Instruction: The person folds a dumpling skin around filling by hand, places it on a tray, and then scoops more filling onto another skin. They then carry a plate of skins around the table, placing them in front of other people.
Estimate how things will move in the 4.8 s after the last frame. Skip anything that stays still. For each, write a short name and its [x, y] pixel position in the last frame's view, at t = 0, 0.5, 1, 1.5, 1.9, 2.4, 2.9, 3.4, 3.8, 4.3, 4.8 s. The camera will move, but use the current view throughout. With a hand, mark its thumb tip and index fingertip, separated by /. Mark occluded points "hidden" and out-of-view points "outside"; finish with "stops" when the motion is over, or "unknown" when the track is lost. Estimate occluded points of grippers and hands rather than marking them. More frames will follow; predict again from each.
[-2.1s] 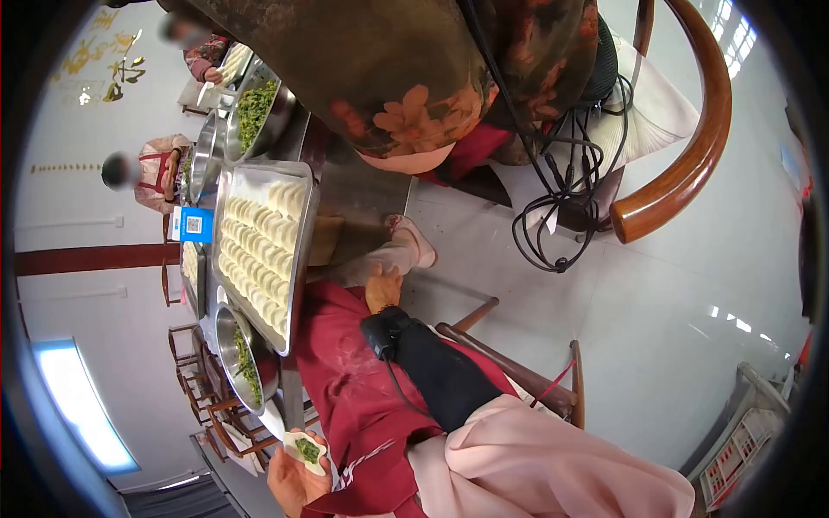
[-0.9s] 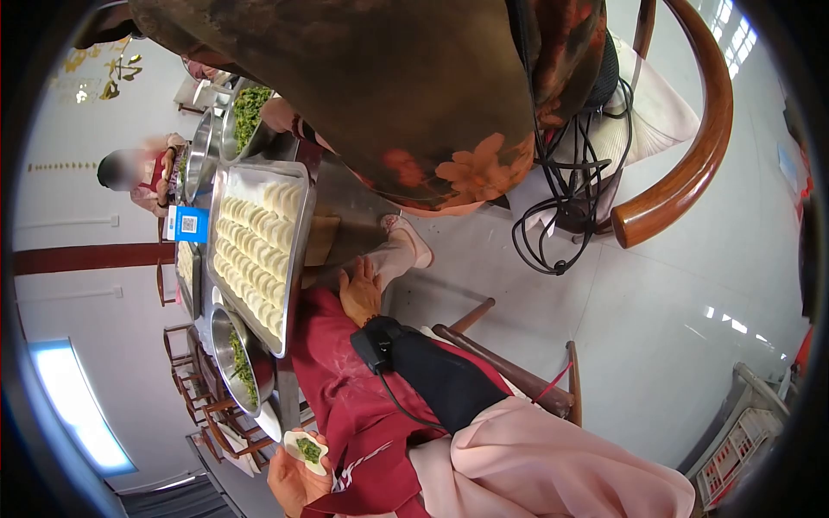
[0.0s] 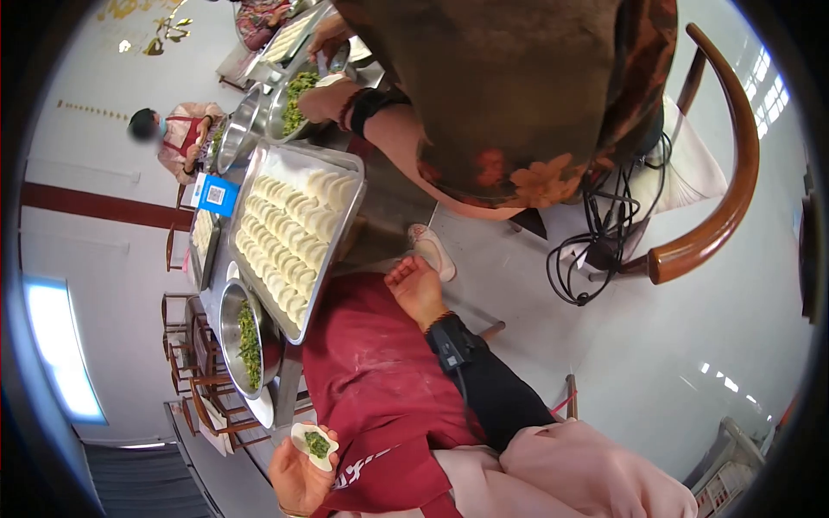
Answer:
dumpling skin with green filling: [315, 445] [318, 443] [322, 442] [326, 442] [323, 444] [318, 444] [283, 443] [278, 427] [277, 428] [277, 420] [286, 415]
left hand: [282, 436]/[301, 422] [285, 433]/[309, 420] [291, 431]/[311, 419] [295, 432]/[315, 421] [290, 434]/[311, 423] [288, 435]/[310, 425] [263, 438]/[278, 427] [266, 424]/[277, 413] [265, 423]/[276, 412] [265, 416]/[276, 405] [275, 413]/[288, 402]
right hand: [416, 255]/[403, 261] [456, 245]/[400, 245] [435, 286]/[429, 286] [349, 345]/[356, 315] [352, 352]/[354, 323] [360, 394]/[362, 387] [364, 380]/[345, 344] [305, 314]/[293, 331] [311, 353]/[315, 361] [389, 322]/[399, 336] [502, 274]/[503, 265]

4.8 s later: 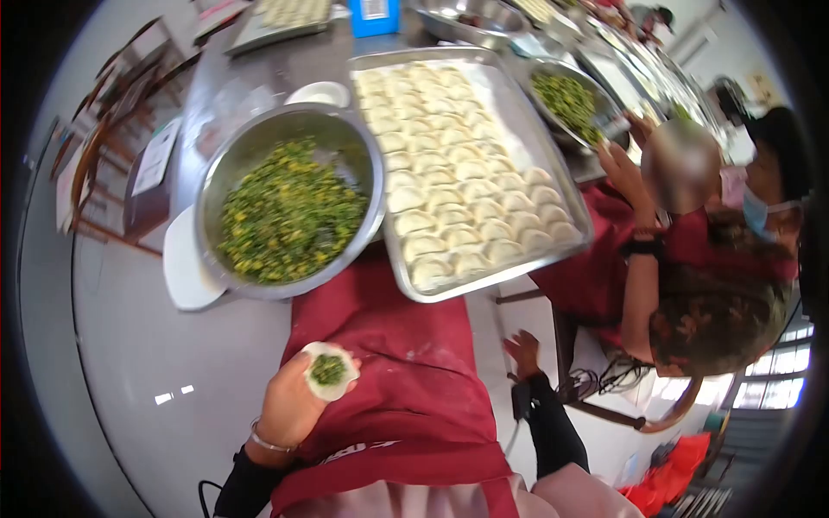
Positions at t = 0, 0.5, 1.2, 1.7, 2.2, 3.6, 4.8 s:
dumpling skin with green filling: [329, 370] [354, 368] [395, 374] [390, 377] [377, 376] [377, 385] [321, 376]
left hand: [307, 355]/[339, 352] [334, 347]/[358, 347] [383, 352]/[398, 353] [375, 355]/[392, 356] [360, 356]/[380, 355] [358, 365]/[379, 363] [297, 359]/[329, 351]
right hand: [512, 341]/[513, 334] [472, 316]/[465, 322] [452, 292]/[462, 277] [446, 284]/[439, 286] [455, 286]/[450, 288] [484, 312]/[483, 310] [355, 394]/[332, 388]

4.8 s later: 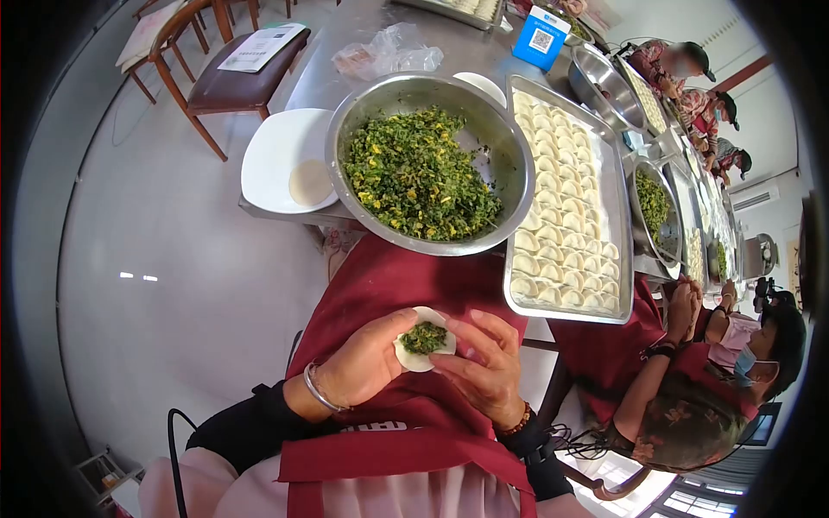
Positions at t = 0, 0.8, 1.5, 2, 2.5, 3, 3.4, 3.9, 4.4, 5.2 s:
dumpling skin with green filling: [424, 339] [427, 353] [433, 363] [437, 368] [443, 376] [444, 381] [442, 381] [440, 385] [441, 391] [435, 398]
left hand: [410, 314]/[444, 318] [436, 368]/[446, 340] [442, 372]/[451, 343] [449, 382]/[455, 344] [452, 389]/[459, 351] [451, 393]/[462, 355] [451, 396]/[464, 358] [449, 400]/[462, 359] [446, 402]/[464, 362] [439, 402]/[466, 364]
right hand: [442, 367]/[438, 354] [524, 332]/[475, 301] [448, 375]/[453, 345] [458, 370]/[471, 357] [454, 376]/[473, 368] [452, 376]/[478, 369] [449, 383]/[475, 373] [451, 390]/[474, 377] [452, 390]/[470, 380] [443, 400]/[466, 390]

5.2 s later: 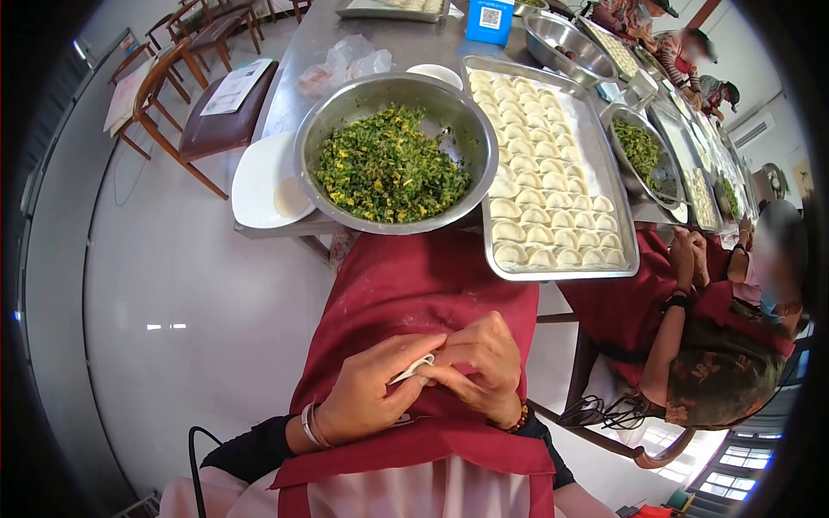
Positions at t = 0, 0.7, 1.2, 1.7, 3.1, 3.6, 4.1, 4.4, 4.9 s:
dumpling skin with green filling: [413, 368] [409, 364] [409, 357] [410, 363] [409, 353] [408, 353] [408, 356] stops
left hand: [421, 374]/[438, 329] [418, 376]/[433, 331] [420, 374]/[428, 331] [419, 370]/[431, 326] [424, 369]/[426, 330] [419, 368]/[419, 315] [419, 370]/[420, 322] [418, 368]/[421, 330] [418, 371]/[428, 324]
right hand: [422, 370]/[441, 356] [419, 369]/[431, 352] [424, 368]/[436, 348] [419, 365]/[426, 351] [417, 366]/[430, 350] [417, 363]/[427, 352] [417, 365]/[424, 352] [419, 360]/[429, 346] [412, 364]/[418, 348]

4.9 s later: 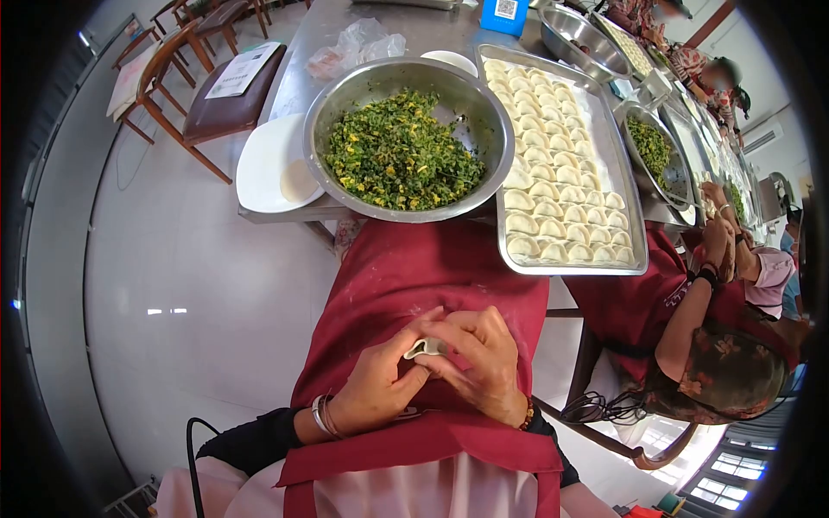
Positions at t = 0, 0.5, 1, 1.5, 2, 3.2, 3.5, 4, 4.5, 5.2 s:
left hand: [429, 365]/[440, 316] [430, 364]/[436, 316] [425, 364]/[433, 311] [432, 364]/[438, 339] [427, 364]/[433, 341] [431, 360]/[430, 331] [428, 358]/[427, 329] [432, 361]/[438, 337] [436, 357]/[446, 330] [439, 364]/[447, 340]
right hand: [423, 358]/[431, 341] [426, 355]/[438, 342] [420, 357]/[427, 346] [421, 358]/[425, 350] [417, 356]/[417, 345] [420, 358]/[417, 336] [422, 353]/[418, 333] [421, 356]/[421, 324] [429, 346]/[429, 313] [431, 351]/[431, 322]

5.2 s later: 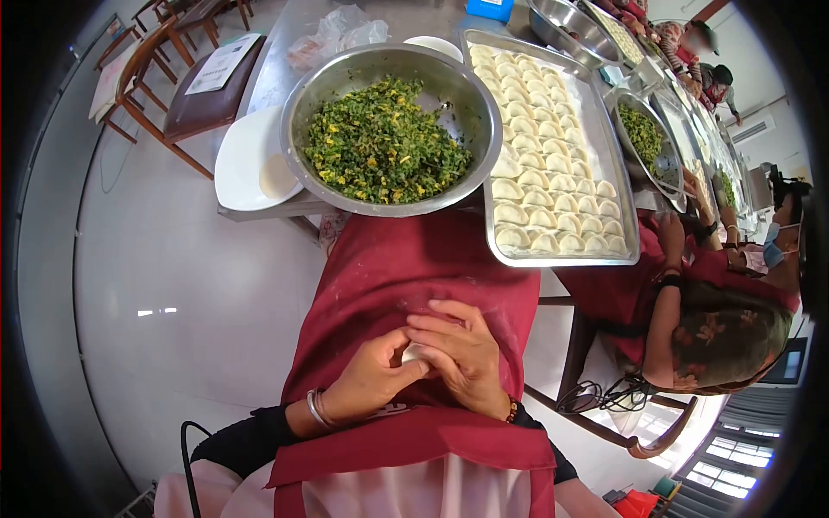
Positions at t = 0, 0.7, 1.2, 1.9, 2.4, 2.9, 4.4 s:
dumpling skin with green filling: [418, 354] [422, 352] [425, 360] [444, 395] [629, 201] [598, 167] [578, 100]
left hand: [428, 365]/[436, 338] [424, 365]/[432, 337] [424, 368]/[432, 349] [424, 375]/[433, 371] [409, 317]/[422, 309] [414, 294]/[422, 288] [266, 164]/[262, 153]
right hand: [420, 352]/[419, 322] [418, 357]/[418, 324] [421, 362]/[417, 345] [431, 365]/[413, 343] [627, 190]/[624, 193] [603, 170]/[595, 158] [495, 180]/[484, 144]

